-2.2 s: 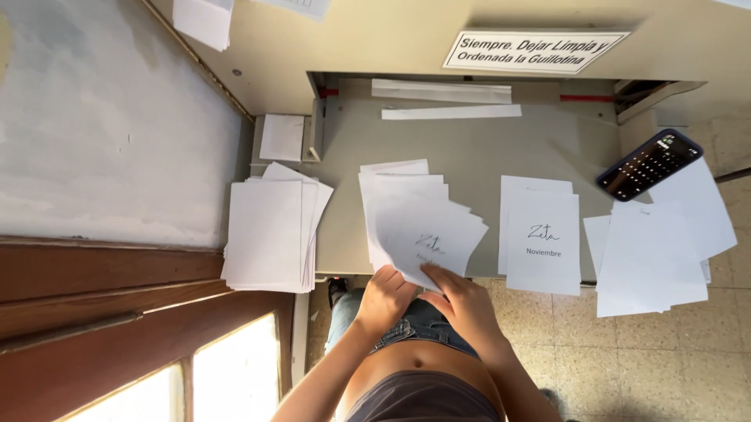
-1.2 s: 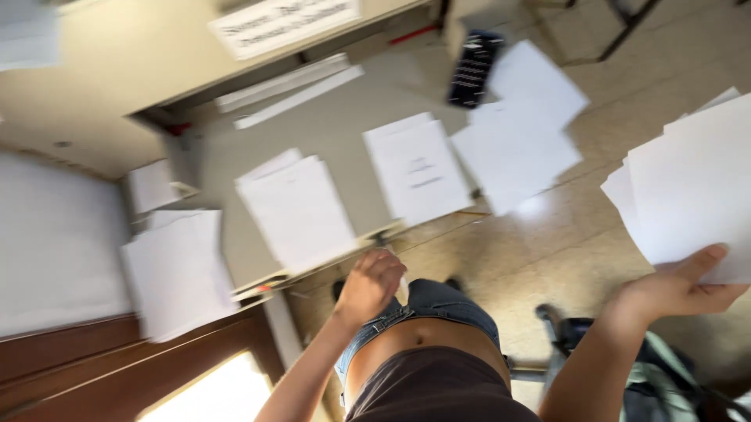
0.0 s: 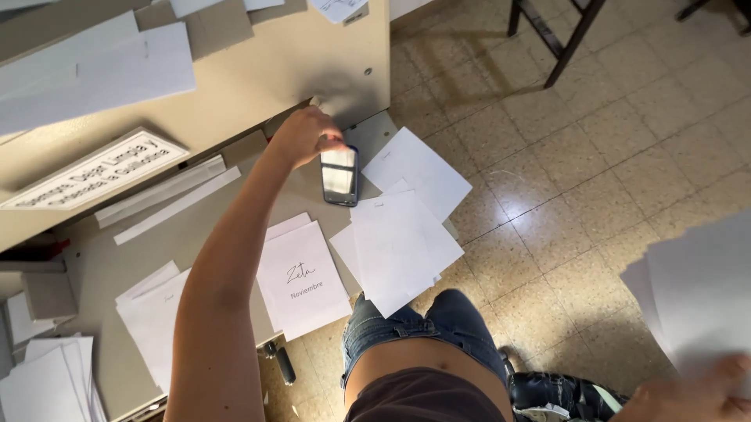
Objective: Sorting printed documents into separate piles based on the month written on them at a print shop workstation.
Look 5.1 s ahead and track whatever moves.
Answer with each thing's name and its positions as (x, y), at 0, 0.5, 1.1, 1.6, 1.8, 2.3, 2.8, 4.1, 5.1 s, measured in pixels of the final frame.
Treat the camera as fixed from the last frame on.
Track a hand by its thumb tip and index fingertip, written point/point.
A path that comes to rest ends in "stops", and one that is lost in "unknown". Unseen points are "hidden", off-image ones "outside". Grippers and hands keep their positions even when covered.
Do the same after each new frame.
stack of white sheets with Octubre cover: (698, 293) (712, 219) (724, 182) outside (749, 181) (731, 174) (712, 161) (646, 165) (642, 168)
black smartphone: (339, 175) (352, 183) stops
white sheet with small heading: (405, 250) (405, 250) (424, 253) (415, 256) (420, 282) (482, 281) (459, 266) (502, 296) (502, 296)
white sheet with small heading: (344, 249) (344, 249) (344, 249) (344, 249) (344, 249) (344, 249) (344, 249) (388, 281) (404, 291)
left hand: (350, 148)/(338, 147) (408, 270)/(405, 250) (429, 297)/(417, 261) (386, 290)/(381, 280) (385, 313)/(384, 299) (477, 302)/(486, 290) (441, 304)/(472, 276) (411, 302)/(422, 287) (394, 317)/(400, 313)
right hand: outside/(705, 357) (722, 262)/(749, 262) (750, 227)/outside outside outside outside (741, 209)/outside (679, 213)/(686, 193) (669, 214)/(673, 197)

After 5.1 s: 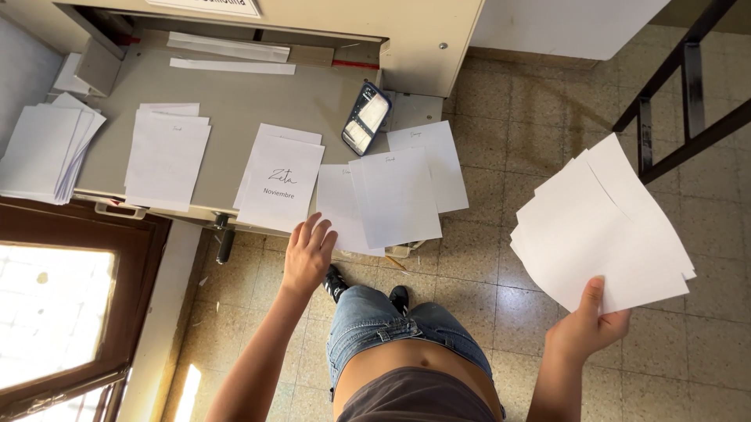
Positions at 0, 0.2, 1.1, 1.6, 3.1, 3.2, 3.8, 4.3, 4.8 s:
stack of white sheets with Octubre cover: (601, 229) (578, 223) (516, 183) (394, 229) (382, 196) (381, 189) (371, 184) (370, 172) (367, 177)
white sheet with small heading: (343, 211) (338, 209) (290, 219) (314, 234) hidden hidden hidden hidden hidden
left hand: (324, 234)/(332, 234) (313, 229)/(324, 232) (320, 272)/(329, 263) (383, 266)/(383, 261) (374, 209)/(366, 193) (366, 207)/(353, 207) (357, 188)/(354, 166) (332, 150)/(345, 153) (338, 150)/(334, 149)
right hand: (598, 279)/(613, 270) (580, 272)/(593, 263) (524, 239)/(540, 230) (414, 256)/(394, 250) (382, 214)/(389, 185) (378, 211)/(391, 177) (370, 199)/(376, 187) (367, 182)/(372, 169) (366, 185)/(371, 173)

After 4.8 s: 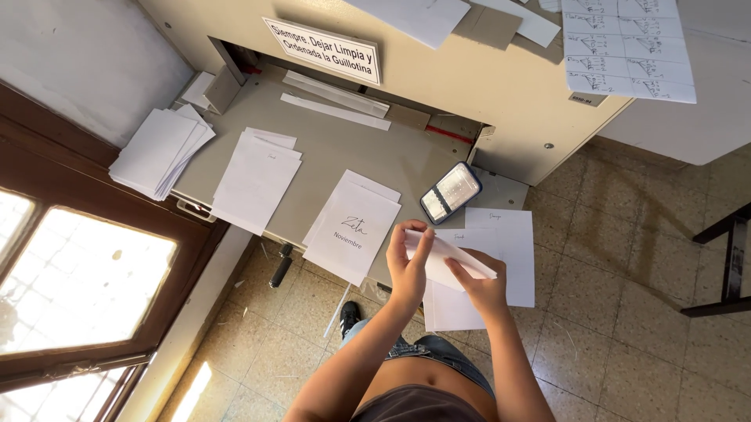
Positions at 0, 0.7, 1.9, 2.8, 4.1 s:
stack of white sheets with Octubre cover: (448, 258) (453, 251) (418, 216) (277, 178) (176, 143)
white sheet with small heading: (257, 185) (257, 185) (189, 148) (141, 136) (129, 138)
left hand: (431, 229)/(425, 225) (436, 259)/(412, 228) (152, 161)/(155, 159) (180, 173)/(196, 160) (162, 177)/(155, 136)
right hand: (443, 262)/(450, 252) (440, 262)/(449, 253) (398, 237)/(421, 230) (261, 205)/(268, 216) (168, 157)/(198, 152)

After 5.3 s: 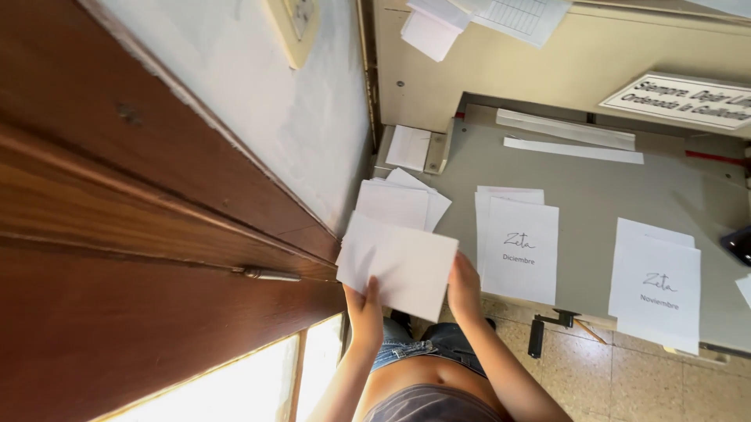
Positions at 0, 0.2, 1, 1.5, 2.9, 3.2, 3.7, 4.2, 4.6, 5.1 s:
stack of white sheets with Octubre cover: (397, 265) (391, 241) (421, 249) stops
black smartphone: (739, 244) (739, 244) (739, 244) (739, 244) (739, 244) outside outside outside outside outside
left hand: (371, 278)/(351, 257) (375, 258)/(355, 246) (495, 315)/(498, 290) (521, 327)/(521, 295) (651, 331)/(651, 317) (672, 336)/(684, 324) stops
right hand: (450, 249)/(426, 249) (431, 255)/(434, 248) (527, 284)/(529, 275) (676, 346)/(701, 307) outside outside outside outside outside outside

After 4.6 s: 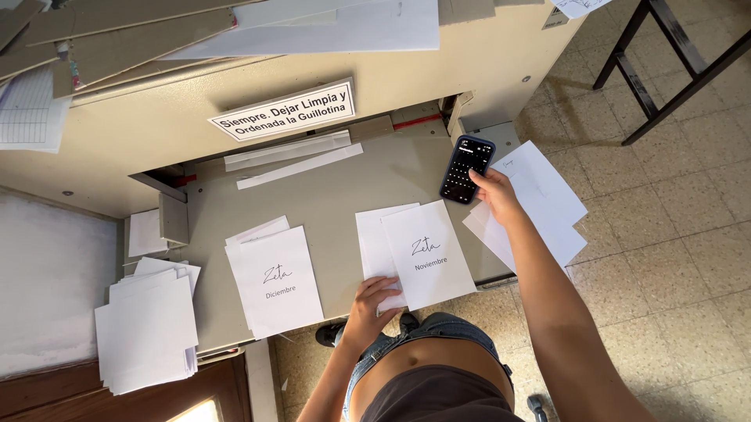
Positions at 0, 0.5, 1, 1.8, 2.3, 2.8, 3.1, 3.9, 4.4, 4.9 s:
Zeta Noviembre cover sheet: (428, 254) (428, 254) (428, 254) (428, 254) (424, 250) (422, 257) (443, 266) (437, 283) (473, 274) (521, 269)
pair of white sheets with small headings: (372, 245) (372, 245) (372, 245) (372, 245) (372, 245) (372, 245) (397, 262) (370, 253) stops
left hand: (400, 308)/(400, 293) (400, 309)/(400, 292) (398, 309)/(400, 294) (396, 311)/(399, 295) (395, 306)/(400, 297) (404, 312)/(404, 316) (393, 309)/(396, 310) (387, 310)/(379, 296) (384, 301)/(380, 289) (385, 300)/(378, 289)
right hand: (465, 171)/(467, 169) (470, 172)/(468, 171) (491, 161)/(482, 166) (470, 194)/(481, 172) (451, 296)/(431, 278) (450, 305)/(428, 290) (487, 300)/(477, 288) (485, 326)/(472, 311) (518, 316)/(509, 296) (548, 322)/(551, 306)

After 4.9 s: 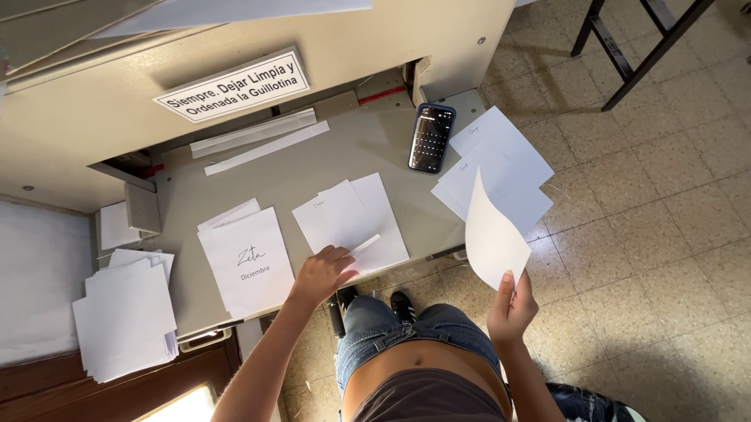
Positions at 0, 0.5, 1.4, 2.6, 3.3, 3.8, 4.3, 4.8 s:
Zeta Noviembre cover sheet: (493, 234) (476, 230) (478, 229) (501, 233) (503, 222) (494, 216) (504, 219) (378, 234)
pair of white sheets with small headings: (336, 223) (299, 188) stops
white sheet headed Domingo: (381, 220) (381, 220) (381, 220) (327, 177) (382, 223) (366, 221) (355, 219) (319, 186)
left hand: (357, 272)/(351, 263) (300, 249)/(299, 241) (379, 280)/(371, 249) (321, 252)/(330, 229) (392, 278)/(391, 249) (388, 276)/(391, 248) (374, 259)/(385, 248) (375, 272)/(378, 271)
right hand: (509, 278)/(512, 263) (502, 274)/(505, 254) (500, 275)/(503, 255) (526, 277)/(525, 260) (525, 273)/(529, 251) (500, 253)/(506, 235) (501, 266)/(507, 251) (388, 278)/(379, 255)

